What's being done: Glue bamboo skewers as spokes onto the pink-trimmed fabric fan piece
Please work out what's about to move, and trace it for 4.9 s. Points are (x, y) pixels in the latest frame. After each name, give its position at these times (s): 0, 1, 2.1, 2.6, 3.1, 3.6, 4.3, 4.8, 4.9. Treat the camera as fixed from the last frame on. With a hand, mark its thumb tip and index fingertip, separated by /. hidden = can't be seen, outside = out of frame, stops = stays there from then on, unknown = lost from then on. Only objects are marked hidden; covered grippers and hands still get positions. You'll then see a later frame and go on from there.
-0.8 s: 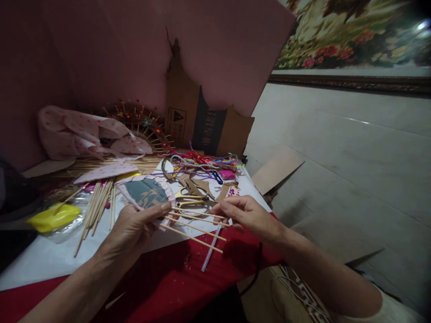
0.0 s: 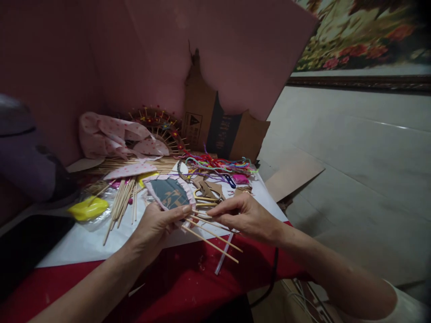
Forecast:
pink-trimmed fan piece with bamboo spokes: (172, 195) (172, 196) (160, 188) (159, 189) (161, 190) (159, 188) (201, 200) (211, 194) (212, 193)
left hand: (193, 206)/(188, 200) (195, 209)/(193, 203) (183, 198)/(176, 194) (183, 199)/(175, 192) (184, 199)/(177, 193) (183, 196)/(183, 197) (211, 220)/(210, 228) (188, 196)/(190, 199) (183, 193)/(183, 206)
right hand: (216, 220)/(206, 219) (219, 221)/(205, 218) (278, 159)/(264, 162) (282, 161)/(268, 162) (264, 166)/(256, 170) (247, 174)/(237, 182) (231, 205)/(215, 217) (217, 200)/(220, 210) (218, 199)/(222, 208)

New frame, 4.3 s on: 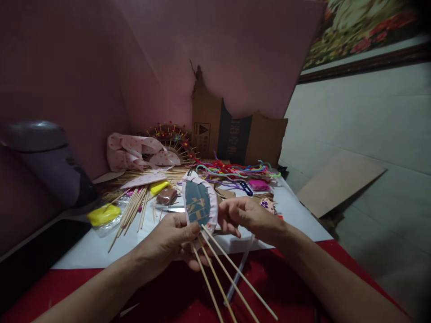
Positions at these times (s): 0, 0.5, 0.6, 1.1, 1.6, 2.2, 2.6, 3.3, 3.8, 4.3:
pink-trimmed fan piece with bamboo spokes: (199, 204) (213, 198) (215, 196) (214, 194) (212, 197) (213, 196) (212, 197) (216, 193) (216, 194) (217, 197)
left hand: (209, 227)/(210, 238) (187, 200)/(191, 204) (181, 197)/(181, 211) (199, 216)/(198, 214) (207, 228)/(207, 242) (207, 225)/(207, 240) (207, 226)/(205, 241) (209, 237)/(214, 226) (206, 224)/(209, 225) (210, 234)/(208, 226)
right hand: (232, 208)/(219, 225) (220, 205)/(225, 217) (221, 204)/(227, 215) (220, 203)/(226, 215) (219, 206)/(225, 219) (219, 204)/(225, 217) (219, 205)/(223, 217) (222, 200)/(227, 212) stops

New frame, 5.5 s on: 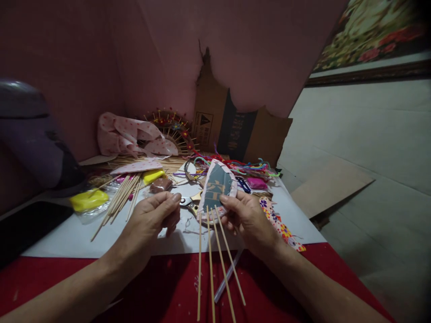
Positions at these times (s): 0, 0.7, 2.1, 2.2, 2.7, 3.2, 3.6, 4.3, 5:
pink-trimmed fan piece with bamboo spokes: (217, 188) (217, 187) (203, 200) (199, 198) (184, 189) stops
left hand: (182, 194)/(173, 218) (190, 206)/(182, 218) (207, 227)/(206, 206) (206, 224)/(205, 201) (193, 207)/(189, 194) (193, 210)/(191, 196) (193, 210)/(190, 197) (192, 212)/(192, 199) (193, 212)/(194, 203)
right hand: (221, 195)/(224, 205) (221, 196)/(223, 203) (206, 215)/(203, 216) (206, 214)/(203, 216) (201, 222)/(208, 233) (201, 224)/(213, 236) stops

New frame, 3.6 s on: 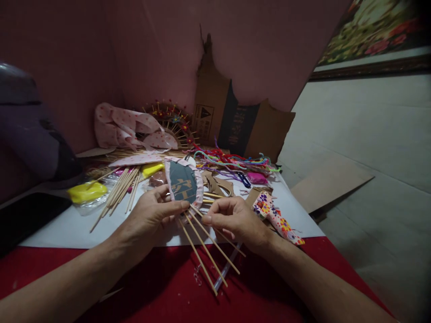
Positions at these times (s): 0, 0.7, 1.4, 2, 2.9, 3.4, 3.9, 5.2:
pink-trimmed fan piece with bamboo spokes: (184, 184) (183, 184) (183, 184) (181, 185) (172, 179) (177, 183) (179, 185) (180, 186)
left hand: (192, 202)/(190, 190) (192, 204)/(192, 192) (192, 204)/(193, 196) (197, 206)/(193, 198) (189, 199)/(183, 188) (193, 204)/(188, 195) (193, 206)/(190, 194) (195, 207)/(192, 198)
right hand: (201, 217)/(211, 226) (201, 219)/(212, 226) (201, 219)/(213, 227) (201, 219)/(211, 227) (234, 180)/(219, 201) (229, 182)/(217, 202) (223, 184)/(216, 203) (221, 186)/(215, 205)

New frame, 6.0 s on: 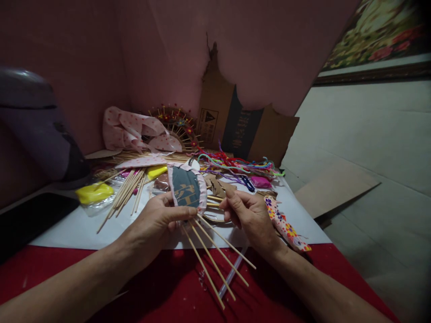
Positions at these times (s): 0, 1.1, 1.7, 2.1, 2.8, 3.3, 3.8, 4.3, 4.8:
right hand: (228, 191)/(220, 208) (227, 191)/(221, 210) (227, 191)/(220, 210) (225, 193)/(220, 211) (222, 197)/(217, 214) (219, 200)/(217, 219) (215, 205)/(214, 223) (213, 209)/(213, 228) (212, 212)/(213, 229)

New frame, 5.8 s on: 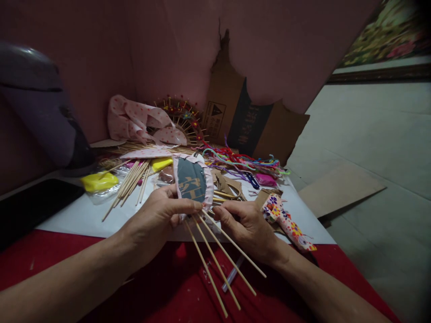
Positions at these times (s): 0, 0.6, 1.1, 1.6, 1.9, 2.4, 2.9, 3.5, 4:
right hand: (216, 210)/(221, 228) (216, 214)/(223, 231) (215, 217)/(224, 232) (216, 221)/(224, 236) (215, 222)/(224, 236) stops

